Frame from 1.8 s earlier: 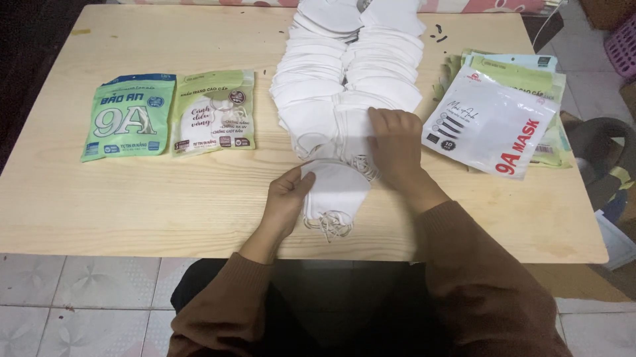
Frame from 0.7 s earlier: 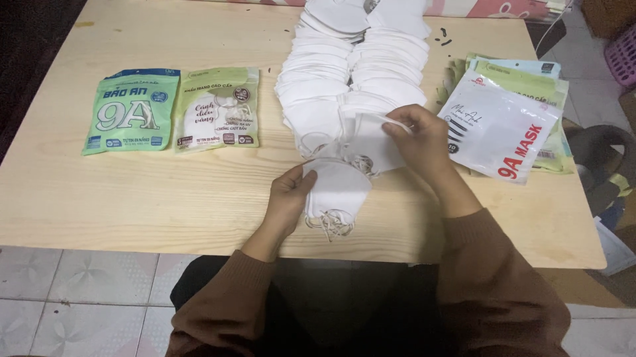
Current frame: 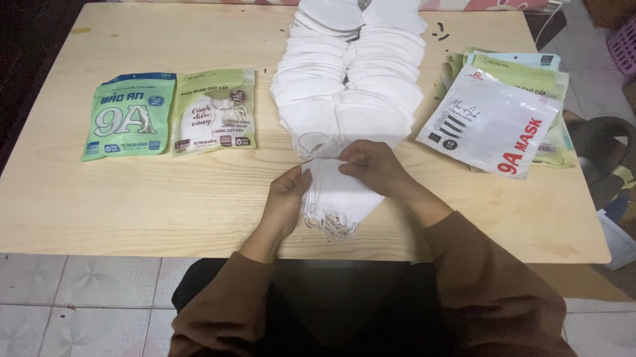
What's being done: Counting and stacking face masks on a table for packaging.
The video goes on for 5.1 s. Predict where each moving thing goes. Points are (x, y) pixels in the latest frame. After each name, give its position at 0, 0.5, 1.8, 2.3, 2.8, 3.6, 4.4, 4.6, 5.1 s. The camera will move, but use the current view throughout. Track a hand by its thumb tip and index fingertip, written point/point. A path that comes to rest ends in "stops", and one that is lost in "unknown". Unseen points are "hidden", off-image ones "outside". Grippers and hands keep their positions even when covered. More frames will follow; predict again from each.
stack of white folded face masks: (330, 198) (333, 197) (340, 198) (341, 199) (333, 201) (338, 199) (332, 199) (332, 193) (321, 189)
white folded face mask: (370, 127) (370, 127) (370, 127) (373, 136) (342, 190) hidden hidden hidden hidden
white folded face mask: hidden hidden hidden hidden (365, 127) (365, 127) (338, 182) (332, 183) hidden
left hand: (312, 172)/(318, 162) (314, 173)/(315, 162) (322, 179)/(321, 162) (321, 176)/(320, 161) (312, 173)/(315, 163) (322, 179)/(321, 162) (311, 172)/(311, 161) (308, 168)/(313, 162) (305, 176)/(290, 152)
right hand: (341, 170)/(340, 159) (352, 156)/(351, 151) (380, 138)/(382, 117) (393, 114)/(394, 114) (352, 165)/(349, 163) (379, 134)/(382, 108) (353, 170)/(355, 165) (344, 176)/(349, 164) (344, 203)/(332, 175)

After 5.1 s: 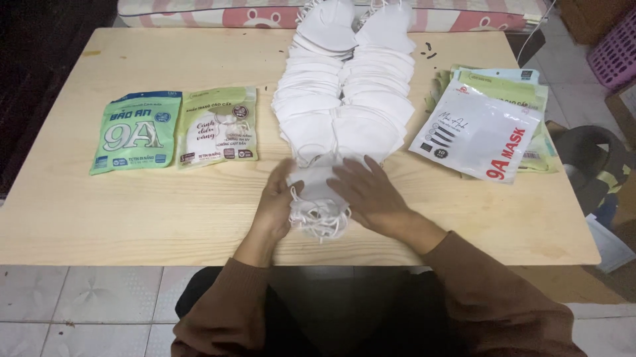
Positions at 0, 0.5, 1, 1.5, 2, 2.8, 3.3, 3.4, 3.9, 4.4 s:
stack of white folded face masks: (319, 196) (333, 187) (329, 189) (320, 191) (328, 178) (306, 210) stops
left hand: (304, 184)/(289, 161) (293, 177)/(309, 170) (271, 169)/(281, 158) (309, 184)/(309, 178) (294, 174)/(292, 154) (289, 164)/(309, 190) (287, 169)/(307, 189) (288, 173)/(306, 190) (291, 175)/(316, 177) (289, 172)/(314, 177)
right hand: (342, 209)/(330, 182) (328, 219)/(332, 185) (337, 199)/(341, 177) (357, 177)/(346, 160) (340, 188)/(344, 168) (315, 224)/(312, 202) (322, 224)/(315, 200) (321, 219)/(315, 199) (325, 211)/(310, 208) (328, 210)/(316, 195)

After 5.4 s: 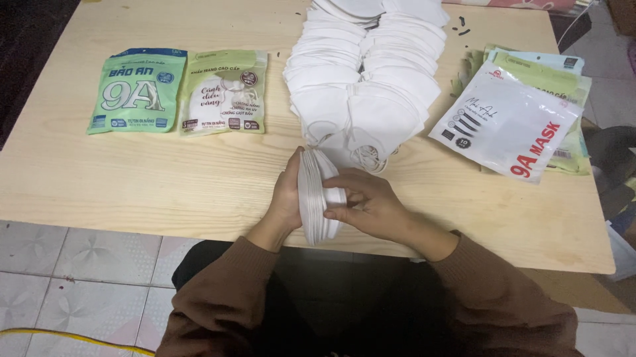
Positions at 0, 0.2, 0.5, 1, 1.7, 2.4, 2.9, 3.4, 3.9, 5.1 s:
stack of white folded face masks: (319, 195) (318, 194) (321, 195) (321, 195) (321, 194) (322, 194) (322, 194) (323, 194) (323, 194) (278, 147)
left hand: (304, 146)/(326, 162) (304, 143)/(325, 164) (306, 144)/(323, 167) (305, 143)/(324, 166) (302, 143)/(323, 166) (304, 145)/(320, 164) (305, 142)/(320, 166) (308, 147)/(321, 168) (308, 145)/(322, 166) (312, 151)/(298, 131)
right hand: (329, 209)/(327, 182) (335, 198)/(330, 169) (325, 209)/(323, 186) (336, 195)/(324, 177) (337, 194)/(327, 169) (335, 196)/(323, 178) (333, 198)/(326, 169) (327, 203)/(323, 176) (326, 205)/(324, 175) (345, 169)/(352, 149)

